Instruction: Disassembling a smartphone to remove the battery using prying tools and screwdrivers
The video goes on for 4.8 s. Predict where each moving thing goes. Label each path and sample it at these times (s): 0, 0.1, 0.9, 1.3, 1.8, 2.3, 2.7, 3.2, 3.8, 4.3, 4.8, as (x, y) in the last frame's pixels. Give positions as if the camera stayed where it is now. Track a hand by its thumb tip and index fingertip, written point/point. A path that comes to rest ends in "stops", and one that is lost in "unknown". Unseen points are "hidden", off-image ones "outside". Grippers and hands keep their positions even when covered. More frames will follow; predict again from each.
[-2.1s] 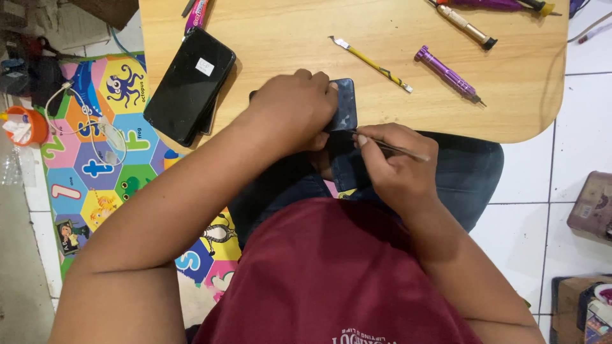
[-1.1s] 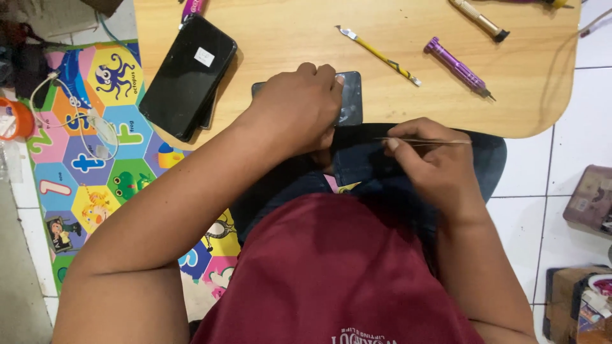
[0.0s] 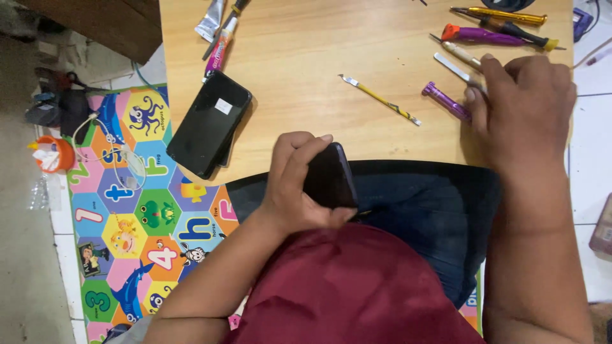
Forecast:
dark blue smartphone: (331, 178) (324, 179) (345, 202) (358, 214) (363, 221) (361, 215) (364, 208) (374, 201) (366, 206) (360, 210) (358, 210)
left hand: (355, 203)/(326, 137) (347, 215)/(323, 131) (321, 190)/(331, 150) (332, 200)/(325, 169) (336, 201)/(336, 181) (334, 210)/(335, 182) (345, 231)/(351, 194) (349, 233)/(361, 200) (347, 210)/(371, 157) (337, 207)/(371, 166) (336, 211)/(370, 165)
right hand: (477, 90)/(486, 59) (457, 116)/(468, 88) (357, 246)/(347, 193) (390, 241)/(346, 219) (397, 236)/(347, 213) (395, 214)/(365, 217) (383, 207)/(352, 200) (386, 201)/(364, 196) (351, 251)/(356, 195) (342, 251)/(355, 181) (347, 255)/(353, 189)

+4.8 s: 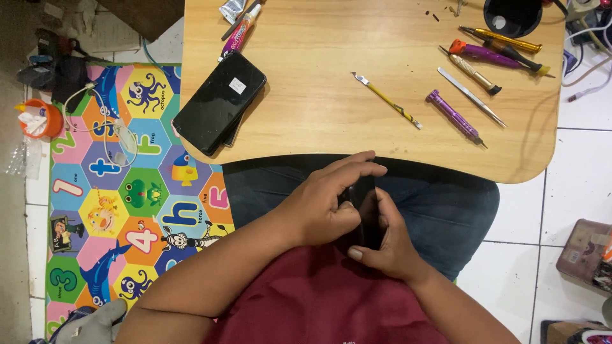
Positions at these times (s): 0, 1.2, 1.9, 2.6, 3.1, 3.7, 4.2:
dark blue smartphone: (364, 210) (367, 204) (369, 204) (376, 204) (374, 205) (377, 214) (378, 208)
left hand: (345, 206)/(383, 167) (349, 201)/(373, 167) (337, 201)/(367, 170) (343, 205)/(377, 170) (340, 200)/(373, 173) (343, 223)/(376, 198) (358, 219)/(376, 178)
right hand: (346, 253)/(359, 192) (353, 251)/(362, 187) (344, 247)/(371, 180) (347, 238)/(385, 180) (348, 238)/(386, 181) (345, 236)/(395, 183) (343, 248)/(380, 180)

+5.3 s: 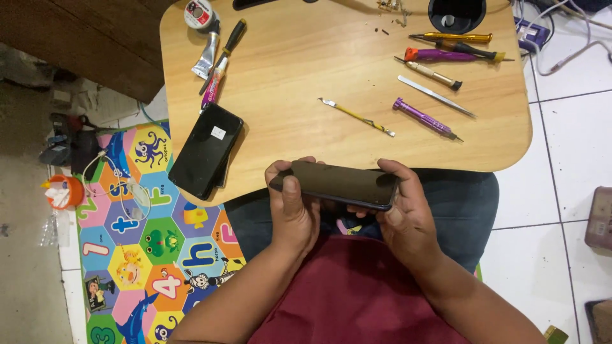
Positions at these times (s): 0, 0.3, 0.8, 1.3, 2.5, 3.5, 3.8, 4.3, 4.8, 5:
dark blue smartphone: (337, 184) (335, 183) (338, 187) (350, 195) (343, 185) (315, 191) (314, 193) (324, 196) (328, 202) (330, 202)
left hand: (289, 178)/(287, 164) (291, 174)/(287, 167) (289, 171)/(296, 174) (300, 187)/(316, 212) (283, 179)/(294, 150) (301, 175)/(308, 165) (301, 170)/(311, 168) (332, 188)/(315, 153) (336, 201)/(321, 155) (351, 205)/(321, 146)
right hand: (395, 209)/(385, 158) (398, 200)/(382, 162) (402, 192)/(380, 179) (412, 179)/(395, 209) (377, 209)/(368, 201) (359, 240)/(355, 207) (337, 248)/(336, 218) (330, 253)/(328, 226) (329, 254)/(338, 247) (329, 254)/(335, 248)

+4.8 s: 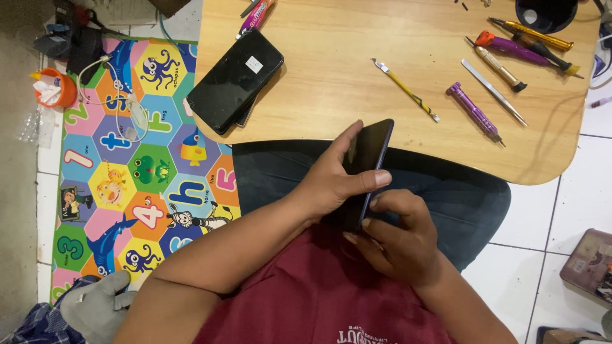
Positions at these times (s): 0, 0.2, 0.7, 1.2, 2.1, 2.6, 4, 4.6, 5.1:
dark blue smartphone: (363, 177) (368, 177) (375, 185) (381, 189) (380, 186) (373, 177) (374, 180) (375, 177) (367, 165)
left hand: (381, 178)/(363, 124) (399, 186)/(366, 115) (401, 197)/(372, 126) (409, 202)/(380, 134) (411, 193)/(381, 133) (401, 180)/(366, 122) (410, 185)/(372, 121) (413, 187)/(366, 111) (409, 171)/(346, 94)
right hand: (350, 231)/(366, 227) (353, 231)/(364, 227) (356, 221)/(373, 238) (367, 233)/(377, 236) (359, 222)/(375, 230) (354, 220)/(366, 204) (343, 227)/(381, 234) (341, 223)/(375, 231) (352, 231)/(387, 228)

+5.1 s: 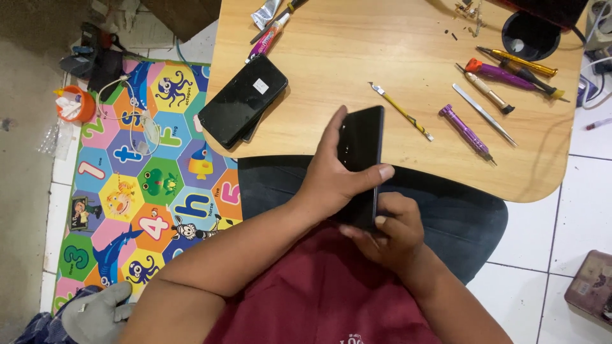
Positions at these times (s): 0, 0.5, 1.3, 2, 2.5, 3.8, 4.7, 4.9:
dark blue smartphone: (360, 169) (358, 164) (411, 176) (406, 179) (402, 177) (396, 180) stops
left hand: (394, 171)/(342, 108) (388, 161)/(337, 109) (373, 203)/(391, 175) (358, 226)/(376, 203) (357, 229)/(373, 201) (353, 230)/(383, 167) (348, 200)/(382, 167) (347, 207)/(382, 167)
right hand: (346, 231)/(377, 228) (355, 232)/(378, 176) (402, 210)/(408, 161) (387, 217)/(400, 167) (379, 220)/(394, 172) (361, 225)/(386, 173) (376, 227)/(378, 174) (371, 226)/(373, 174)

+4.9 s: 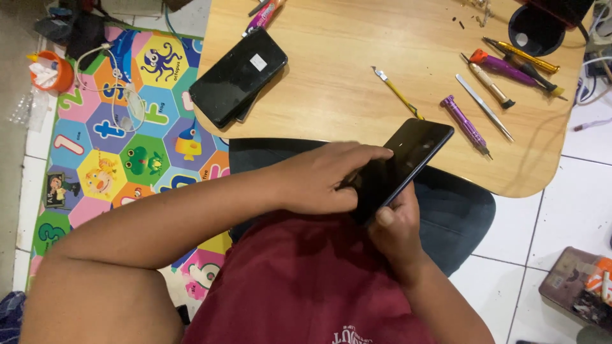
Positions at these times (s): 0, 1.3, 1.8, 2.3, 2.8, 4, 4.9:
dark blue smartphone: (400, 170) (351, 110) (352, 111) (376, 111) (370, 109) (372, 113) (380, 125)
yellow-handled prying blade: (401, 97) (441, 149) (423, 190) (405, 194) (367, 178) (387, 199) (368, 192)
left hand: (352, 194)/(390, 155) (362, 120)/(367, 66) (324, 150)/(334, 118) (342, 131)/(357, 109) (339, 129)/(350, 109) (341, 140)/(353, 118) (406, 121)/(409, 91)
right hand: (376, 215)/(378, 161) (436, 160)/(437, 143) (392, 181)/(395, 177) (374, 173)/(379, 162) (349, 161)/(346, 151) (394, 211)/(380, 178) (366, 176)/(361, 160)

